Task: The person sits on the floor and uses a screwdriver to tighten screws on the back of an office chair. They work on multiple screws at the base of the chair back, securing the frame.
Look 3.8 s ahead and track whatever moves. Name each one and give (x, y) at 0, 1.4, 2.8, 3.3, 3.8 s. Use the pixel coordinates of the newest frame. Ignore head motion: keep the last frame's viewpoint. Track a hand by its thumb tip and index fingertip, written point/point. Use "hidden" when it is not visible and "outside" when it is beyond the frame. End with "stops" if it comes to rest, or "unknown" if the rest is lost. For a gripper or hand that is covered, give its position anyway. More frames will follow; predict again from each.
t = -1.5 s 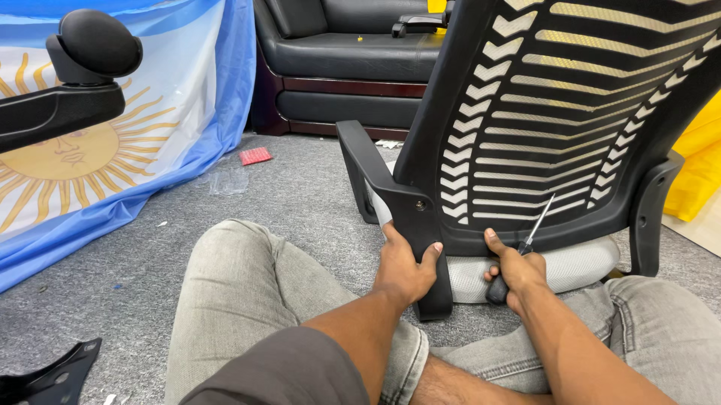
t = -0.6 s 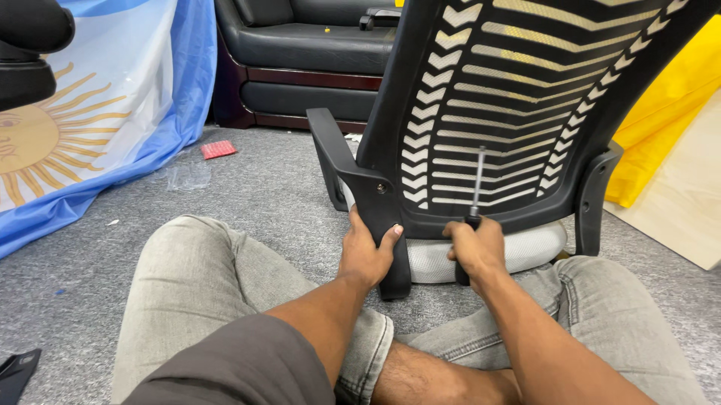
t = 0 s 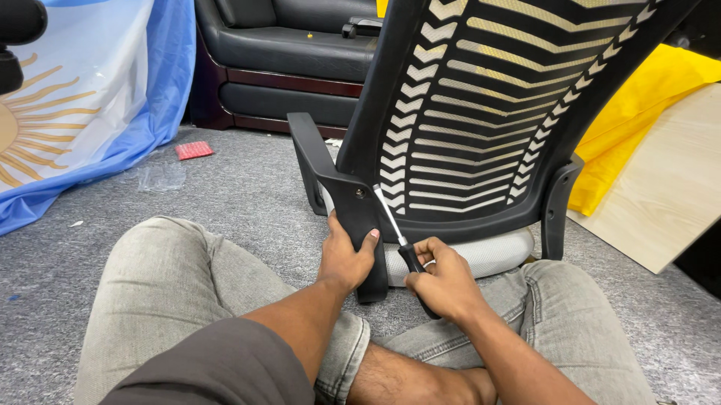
black-handled screwdriver: (407, 251) (409, 276) (418, 276) (412, 274) (413, 271)
right hand: (409, 281)/(411, 257) (418, 292)/(423, 280) (429, 292)/(426, 281) (424, 299)/(424, 281) (423, 294)/(425, 271)

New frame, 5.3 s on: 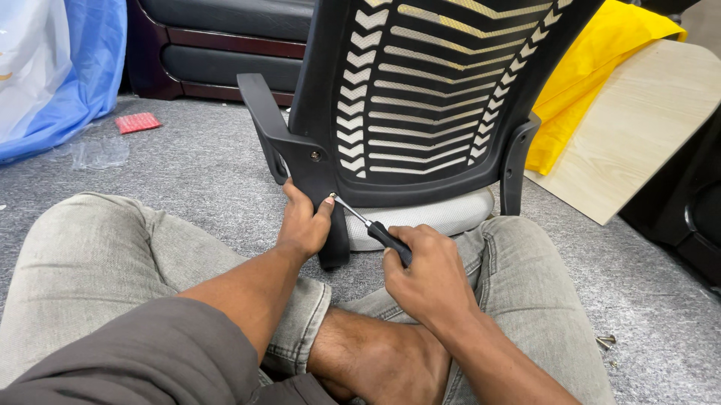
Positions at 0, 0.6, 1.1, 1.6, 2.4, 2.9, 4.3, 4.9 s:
right hand: (389, 245)/(392, 222) (395, 243)/(394, 241) (392, 236)/(392, 235) (388, 248)/(401, 235) (402, 220)/(414, 221) (403, 230)/(387, 237) (392, 231)/(403, 219) (399, 223)/(409, 232)

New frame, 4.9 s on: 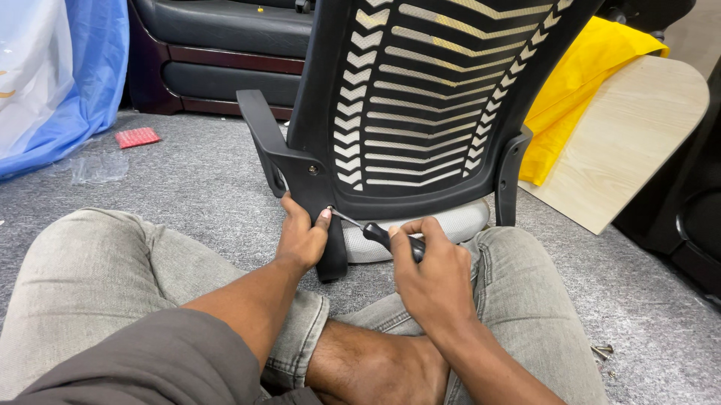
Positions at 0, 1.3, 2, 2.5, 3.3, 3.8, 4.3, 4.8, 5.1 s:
black-handled screwdriver: (373, 232) (372, 233) (366, 237) (366, 241) (370, 242) (367, 246) stops
right hand: (396, 235)/(406, 243) (385, 239)/(403, 224) (388, 249)/(396, 247) (383, 256)/(391, 257) (387, 257)/(391, 255) (375, 267)/(384, 255) (376, 266)/(383, 245) (372, 265)/(379, 246) (369, 262)/(377, 240)

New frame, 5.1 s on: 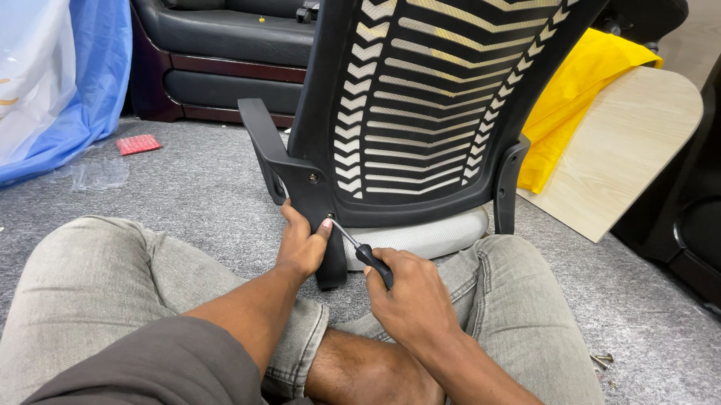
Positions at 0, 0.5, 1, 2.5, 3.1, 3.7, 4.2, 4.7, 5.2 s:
right hand: (369, 269)/(376, 247) (390, 251)/(378, 262) (375, 256)/(376, 245) (382, 261)/(376, 264) (386, 260)/(369, 260) (374, 256)/(363, 271) (383, 266)/(383, 246) (378, 261)/(373, 267) (372, 259)/(361, 269)

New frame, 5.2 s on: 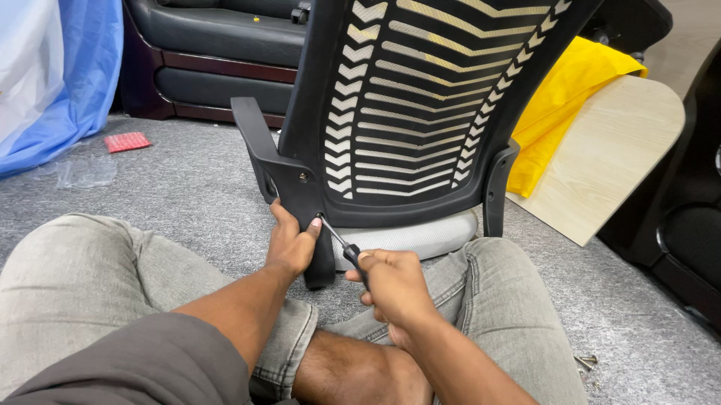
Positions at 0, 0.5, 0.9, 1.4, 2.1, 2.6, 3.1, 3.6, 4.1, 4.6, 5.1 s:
black-handled screwdriver: (351, 252) (356, 247) (352, 255) (351, 250) (350, 254) (346, 257) (346, 257) (355, 260) (385, 244) (389, 242) (428, 236)
black mesh-back office chair: (401, 144) (401, 144) (401, 144) (401, 144) (401, 144) (401, 144) (401, 144) (401, 144) (404, 144) (396, 140) (382, 134)
left hand: (315, 222)/(280, 201) (317, 221)/(279, 199) (316, 221)/(280, 197) (317, 219)/(279, 198) (315, 222)/(279, 198) (314, 223)/(282, 200) (314, 221)/(283, 201) (320, 220)/(285, 197) (338, 240)/(279, 198) (322, 229)/(253, 190) (285, 223)/(232, 201)
right hand: (364, 259)/(353, 269) (364, 266)/(371, 260) (367, 259)/(356, 267) (352, 258)/(366, 271) (352, 258)/(358, 286) (350, 259)/(353, 289) (358, 260)/(338, 272) (373, 262)/(356, 282) (383, 255)/(378, 264) (387, 251)/(379, 259) (419, 243)/(414, 249)

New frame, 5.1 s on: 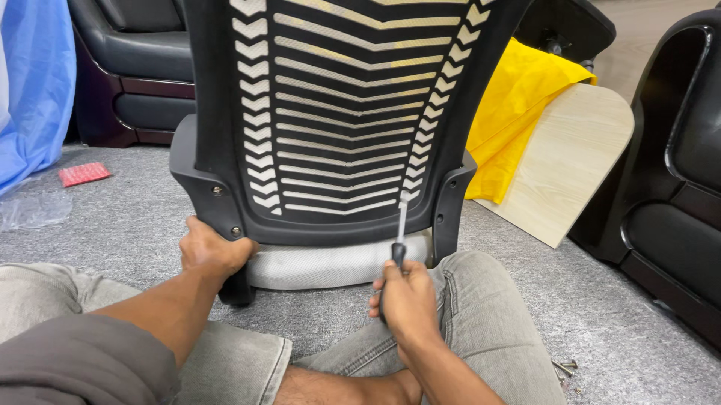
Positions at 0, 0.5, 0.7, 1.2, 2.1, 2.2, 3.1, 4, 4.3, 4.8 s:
black-handled screwdriver: (398, 253) (441, 238) (438, 237) (427, 231) (410, 236) (416, 238) (424, 250) (579, 280) (603, 311) (569, 346)
black mesh-back office chair: (344, 155) (328, 158) (329, 159) (304, 154) (272, 151) (276, 152) (278, 159) stops
left hand: (256, 249)/(200, 230) (220, 252)/(171, 236) (221, 250)/(173, 235) (192, 244)/(135, 243) (232, 245)/(130, 233) (261, 258)/(172, 239) (328, 276)/(330, 263) (505, 253)/(504, 239) (543, 268)/(546, 256) (547, 269)/(549, 260)
right hand: (388, 261)/(385, 266) (432, 249)/(431, 246) (429, 247)/(419, 252) (423, 247)/(425, 235) (409, 250)/(406, 247) (417, 250)/(408, 252) (404, 255)/(410, 262) (541, 281)/(534, 280) (568, 316)/(561, 318) (554, 363)/(557, 358)

